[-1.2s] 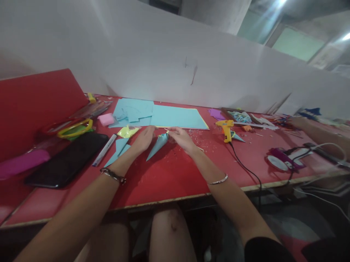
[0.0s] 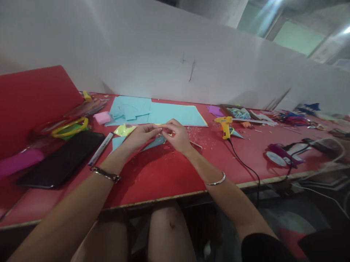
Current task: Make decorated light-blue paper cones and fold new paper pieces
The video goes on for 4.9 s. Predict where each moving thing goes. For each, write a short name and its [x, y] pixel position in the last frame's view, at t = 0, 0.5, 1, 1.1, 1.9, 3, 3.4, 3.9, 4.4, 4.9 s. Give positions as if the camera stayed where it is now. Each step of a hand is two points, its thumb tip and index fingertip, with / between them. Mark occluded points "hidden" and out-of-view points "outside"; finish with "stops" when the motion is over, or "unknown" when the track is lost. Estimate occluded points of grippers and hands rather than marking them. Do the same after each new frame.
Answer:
left hand: [161, 130]/[162, 133] [161, 129]/[160, 136] [161, 129]/[162, 132] [159, 127]/[159, 130] [150, 120]/[152, 124] [150, 120]/[147, 129] [150, 121]/[148, 129] [152, 124]/[152, 129] [152, 124]/[152, 128] [150, 127]/[150, 127]
right hand: [162, 131]/[156, 128] [161, 131]/[156, 129] [161, 129]/[159, 130] [161, 128]/[161, 130] [165, 126]/[162, 127] [163, 130]/[164, 131] [164, 126]/[166, 132] [167, 126]/[164, 126] [163, 129]/[166, 129] [165, 127]/[163, 128]

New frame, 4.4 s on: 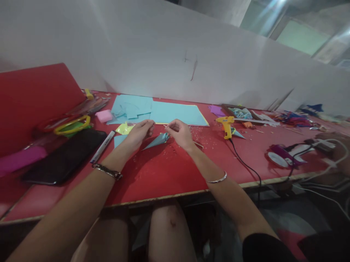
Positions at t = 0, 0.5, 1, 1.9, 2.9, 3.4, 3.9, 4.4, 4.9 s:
light-blue paper cone with teal swirl and yellow trim: [158, 140] [158, 140] [158, 140] [158, 140] [160, 135] stops
left hand: [154, 123]/[154, 127] [152, 126]/[152, 125] [150, 123]/[146, 127] [152, 124]/[156, 125] [161, 139]/[157, 138] [160, 135]/[156, 131] [163, 138]/[158, 136] stops
right hand: [165, 128]/[168, 128] [167, 126]/[164, 127] [166, 126]/[165, 127] [167, 125]/[164, 127] [172, 124]/[166, 123] [174, 122]/[168, 119] [173, 121]/[170, 116] [165, 126]/[162, 127] [165, 127]/[162, 125]

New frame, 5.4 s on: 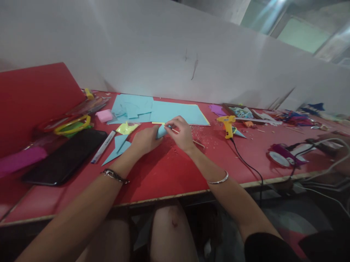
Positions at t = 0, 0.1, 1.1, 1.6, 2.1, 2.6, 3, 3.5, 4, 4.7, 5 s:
light-blue paper cone with teal swirl and yellow trim: [161, 132] [161, 132] [158, 119] [154, 119] [155, 119] [154, 117] [156, 119] [157, 119] [152, 116] [155, 118] [155, 118]
left hand: [164, 136]/[159, 132] [164, 136]/[159, 131] [163, 124]/[163, 130] [158, 119]/[166, 119] [160, 119]/[167, 121] [165, 125]/[162, 127] [165, 125]/[163, 130] [166, 124]/[161, 131] [161, 121]/[157, 127] [164, 122]/[156, 131] [165, 125]/[162, 129]
right hand: [166, 127]/[165, 128] [166, 127]/[165, 128] [171, 122]/[169, 122] [160, 131]/[160, 127] [163, 127]/[162, 127] [163, 129]/[163, 127] [165, 128]/[162, 124] [165, 126]/[162, 127] [171, 120]/[168, 121] [173, 119]/[171, 125] [171, 122]/[170, 121]

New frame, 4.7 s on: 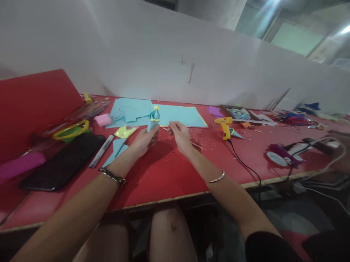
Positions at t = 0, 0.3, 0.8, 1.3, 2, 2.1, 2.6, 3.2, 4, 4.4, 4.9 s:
light-blue paper cone with teal swirl and yellow trim: [153, 122] [153, 122] [151, 121] [153, 123] [151, 123] [151, 122] [151, 122] [163, 131] [161, 138] [159, 139] [159, 136]
left hand: [162, 126]/[154, 134] [163, 128]/[160, 132] [162, 127]/[159, 131] [165, 129]/[158, 136] [161, 127]/[155, 135] [161, 127]/[156, 135] [163, 130]/[161, 134] [162, 138]/[159, 142] [161, 142]/[158, 141] [159, 142]/[155, 141] [149, 136]/[151, 135]
right hand: [170, 122]/[169, 128] [168, 124]/[168, 124] [169, 125]/[170, 126] [167, 125]/[168, 126] [170, 128]/[167, 125] [170, 126]/[168, 124] [170, 126]/[168, 125] [179, 121]/[178, 119] [171, 122]/[169, 121] [162, 130]/[161, 130] [163, 130]/[160, 129]

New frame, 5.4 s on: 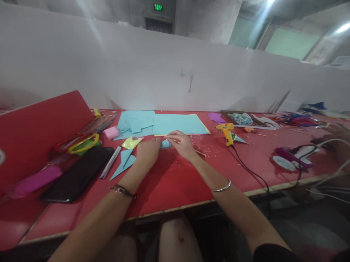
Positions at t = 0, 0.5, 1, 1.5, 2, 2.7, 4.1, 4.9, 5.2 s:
light-blue paper cone with teal swirl and yellow trim: [165, 144] [164, 144] [162, 144] [164, 138] [158, 134] [157, 133] [167, 141] stops
left hand: [155, 144]/[156, 145] [154, 145]/[156, 144] [155, 146]/[156, 144] [162, 144]/[162, 143] [165, 136]/[164, 143] [165, 138]/[162, 143] [168, 146]/[163, 144] stops
right hand: [168, 139]/[163, 138] [169, 136]/[162, 137] [168, 137]/[162, 138] [179, 134]/[175, 132] [163, 145]/[163, 139] [174, 132]/[171, 134] [172, 136]/[170, 131] [164, 145]/[162, 145] [168, 139]/[167, 139]

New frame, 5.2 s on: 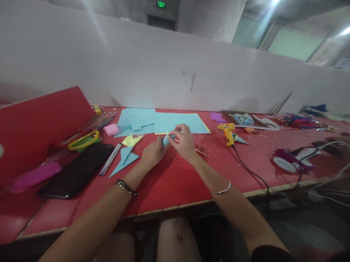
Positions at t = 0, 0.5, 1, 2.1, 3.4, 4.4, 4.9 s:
light-blue paper cone with teal swirl and yellow trim: [166, 140] [167, 140] [167, 139] [166, 139] [171, 132] [163, 141] [168, 133]
left hand: [167, 145]/[163, 143] [167, 145]/[163, 142] [167, 146]/[163, 143] [168, 145]/[163, 140] [170, 145]/[168, 133] [171, 145]/[168, 131] [168, 141]/[160, 138]
right hand: [168, 137]/[167, 137] [172, 134]/[170, 133] [172, 133]/[169, 133] [172, 133]/[171, 133] [166, 138]/[168, 137] [165, 146]/[163, 142] [168, 138]/[171, 140]

